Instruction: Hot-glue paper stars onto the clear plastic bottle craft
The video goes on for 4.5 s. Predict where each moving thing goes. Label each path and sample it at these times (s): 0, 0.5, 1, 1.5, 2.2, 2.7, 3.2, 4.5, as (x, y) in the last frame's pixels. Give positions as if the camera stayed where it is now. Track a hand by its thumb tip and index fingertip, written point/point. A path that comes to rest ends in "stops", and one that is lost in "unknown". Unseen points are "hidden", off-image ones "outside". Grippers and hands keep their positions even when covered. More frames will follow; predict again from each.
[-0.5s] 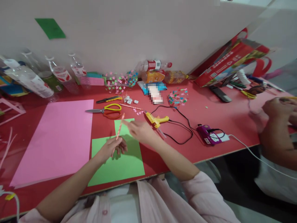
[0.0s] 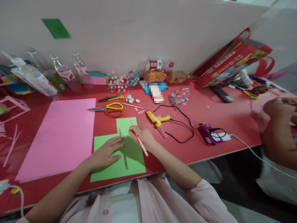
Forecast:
pink patterned pencil: (138, 138) (138, 135) (149, 126) (134, 116) (137, 116) (138, 120) (136, 119) (138, 118)
green paper sheet with a corner cut out: (121, 154) (129, 150) (128, 151) (126, 154) stops
left hand: (120, 155)/(125, 146) (129, 155)/(134, 142) (121, 157)/(127, 142) (130, 144)/(127, 128) (129, 139)/(124, 128) (129, 140)/(125, 129) (130, 139)/(125, 130) (124, 136)/(124, 130)
right hand: (129, 132)/(129, 132) (126, 130)/(124, 130) (136, 123)/(135, 121) (122, 119)/(123, 118) (122, 117)/(124, 119) (125, 119)/(126, 118) (123, 121)/(124, 121) (124, 121)/(126, 122)

